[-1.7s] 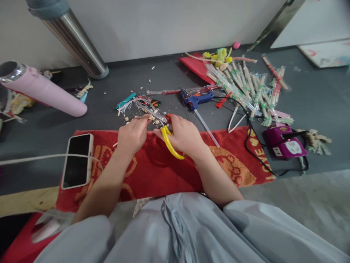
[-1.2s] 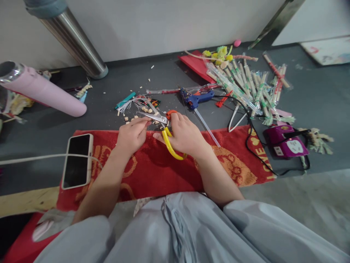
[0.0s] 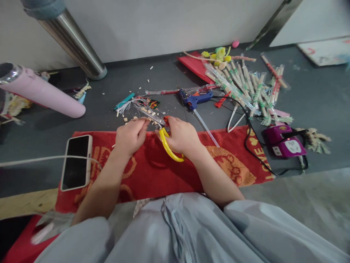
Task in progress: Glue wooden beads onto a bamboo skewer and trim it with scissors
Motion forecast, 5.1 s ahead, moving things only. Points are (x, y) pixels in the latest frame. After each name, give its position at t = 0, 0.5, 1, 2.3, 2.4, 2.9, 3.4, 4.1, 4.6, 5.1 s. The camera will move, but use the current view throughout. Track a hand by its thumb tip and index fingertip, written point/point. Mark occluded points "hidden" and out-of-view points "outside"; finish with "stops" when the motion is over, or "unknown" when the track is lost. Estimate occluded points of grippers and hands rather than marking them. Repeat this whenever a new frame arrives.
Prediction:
bamboo skewer: (133, 131) (135, 133) (135, 133) (134, 133) (134, 133) (132, 131) (135, 133) (136, 134) (138, 139) (138, 140)
left hand: (146, 123)/(147, 121) (148, 122)/(152, 127) (150, 120)/(152, 130) (146, 123)/(146, 129) (146, 123)/(146, 129) (145, 124)/(145, 128) (150, 122)/(145, 138) (152, 120)/(142, 137) (150, 125)/(149, 137) (151, 125)/(151, 138)
right hand: (156, 131)/(166, 127) (151, 131)/(166, 123) (149, 135)/(165, 124) (159, 133)/(165, 127) (159, 133)/(166, 128) (157, 133)/(166, 129) (149, 137)/(165, 125) (158, 132)/(165, 125) (148, 140)/(165, 126) (151, 138)/(165, 127)

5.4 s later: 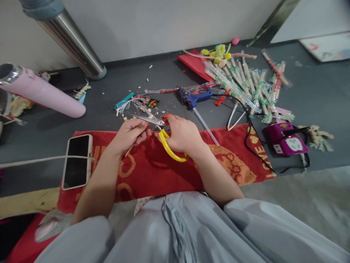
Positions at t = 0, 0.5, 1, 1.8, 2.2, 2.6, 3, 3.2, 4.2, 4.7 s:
bamboo skewer: (138, 138) (136, 131) (133, 131) stops
left hand: (149, 123)/(148, 135) (149, 119)/(150, 121) (144, 122)/(147, 123) (147, 123)/(150, 125) (147, 125)/(149, 124) (145, 124)/(146, 118) (145, 124)/(146, 118) (144, 123)/(145, 120) (145, 121)/(144, 130) (145, 124)/(146, 122)
right hand: (160, 132)/(165, 124) (159, 128)/(166, 122) (153, 128)/(167, 122) (150, 131)/(165, 122) (149, 134)/(165, 125) (151, 129)/(164, 124) (156, 131)/(165, 127) (156, 132)/(164, 127) (147, 132)/(161, 115) (151, 133)/(164, 123)

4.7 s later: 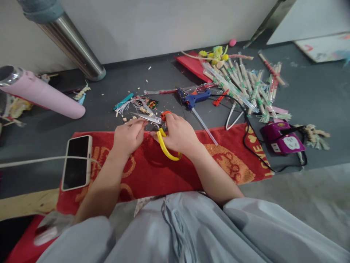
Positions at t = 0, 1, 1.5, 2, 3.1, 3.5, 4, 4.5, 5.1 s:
scissors with yellow and red handles: (160, 125) (161, 126) (160, 126) (160, 122) (159, 119) (154, 119) (157, 116) (160, 121) (160, 122)
bamboo skewer: (131, 132) (133, 134) (131, 133) (115, 130) (114, 127) (112, 128) (126, 125) (130, 129) (129, 131)
left hand: (144, 124)/(146, 122) (147, 125)/(148, 122) (145, 125)/(148, 115) (169, 161)/(180, 151) (179, 160)/(181, 150) (176, 157)/(177, 147) (138, 121)/(137, 108) (142, 120)/(144, 116) (142, 119)/(146, 121)
right hand: (150, 133)/(163, 123) (149, 133)/(164, 125) (155, 132)/(163, 128) (151, 127)/(158, 132) (151, 123)/(159, 131) (152, 133)/(156, 132) (158, 127)/(164, 115) (153, 129)/(164, 114) (148, 136)/(162, 118)

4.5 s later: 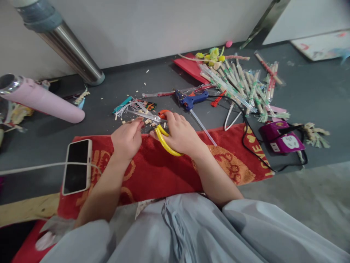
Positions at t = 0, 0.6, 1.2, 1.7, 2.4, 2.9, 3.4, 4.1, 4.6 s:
bamboo skewer: (129, 132) (128, 134) (129, 134) (129, 134) (111, 131) (109, 131) (117, 131) (129, 131) (130, 133)
left hand: (140, 123)/(142, 119) (140, 123)/(144, 124) (140, 124)/(143, 128) (142, 127)/(141, 114) (166, 148)/(181, 140) (165, 148)/(178, 142) (155, 141)/(165, 132) (140, 123)/(143, 119) (142, 122)/(148, 125)
right hand: (151, 132)/(162, 116) (146, 139)/(160, 120) (147, 136)/(162, 124) (149, 128)/(162, 124) (145, 131)/(149, 130) (143, 134)/(149, 127) unknown

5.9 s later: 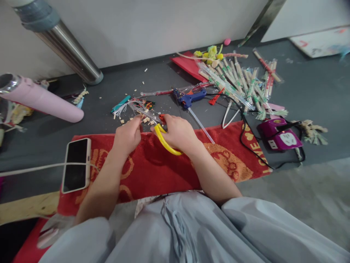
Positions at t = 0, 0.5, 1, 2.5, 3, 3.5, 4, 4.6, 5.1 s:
scissors with yellow and red handles: (157, 123) (160, 117) (157, 117) (149, 123) (152, 122) (158, 115) (164, 112) (164, 108) (162, 110)
bamboo skewer: (129, 130) (107, 123) (107, 120) (103, 126) (111, 125) (115, 128) (117, 128) (123, 122) (130, 124)
left hand: (137, 126)/(143, 118) (162, 148)/(174, 143) (166, 150)/(181, 146) (132, 118)/(133, 113) (129, 118)/(131, 113) (133, 123)/(133, 115) (136, 122)/(140, 117) (138, 119)/(137, 115) (140, 118)/(139, 114)
right hand: (150, 127)/(162, 123) (149, 121)/(157, 133) (146, 123)/(155, 133) (144, 129)/(152, 135) (150, 131)/(158, 142) (152, 124)/(158, 137) (156, 119)/(155, 131) (156, 116)/(158, 130) (155, 119)/(157, 130)

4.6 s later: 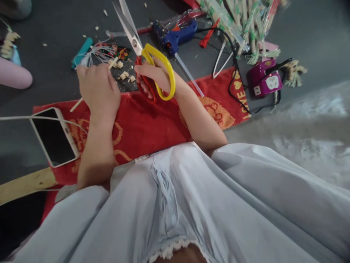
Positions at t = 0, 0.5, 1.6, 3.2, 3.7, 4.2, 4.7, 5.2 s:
scissors with yellow and red handles: (142, 53) (139, 56) (149, 51) (145, 51) (215, 49) (263, 87) (230, 94) (203, 95)
bamboo skewer: (94, 84) (104, 86) (142, 125) (119, 91) (119, 84) (130, 104) (143, 127) (147, 143)
left hand: (112, 78)/(110, 73) (114, 74)/(112, 71) (158, 120)/(146, 133) (116, 70)/(117, 77) (115, 67)/(119, 74) unknown
right hand: (134, 67)/(140, 87) (134, 72)/(139, 87) (140, 60)/(144, 77) (137, 64)/(148, 80) (197, 40)/(200, 75) (245, 91)/(237, 108) (215, 96)/(214, 115) (191, 98)/(194, 114)

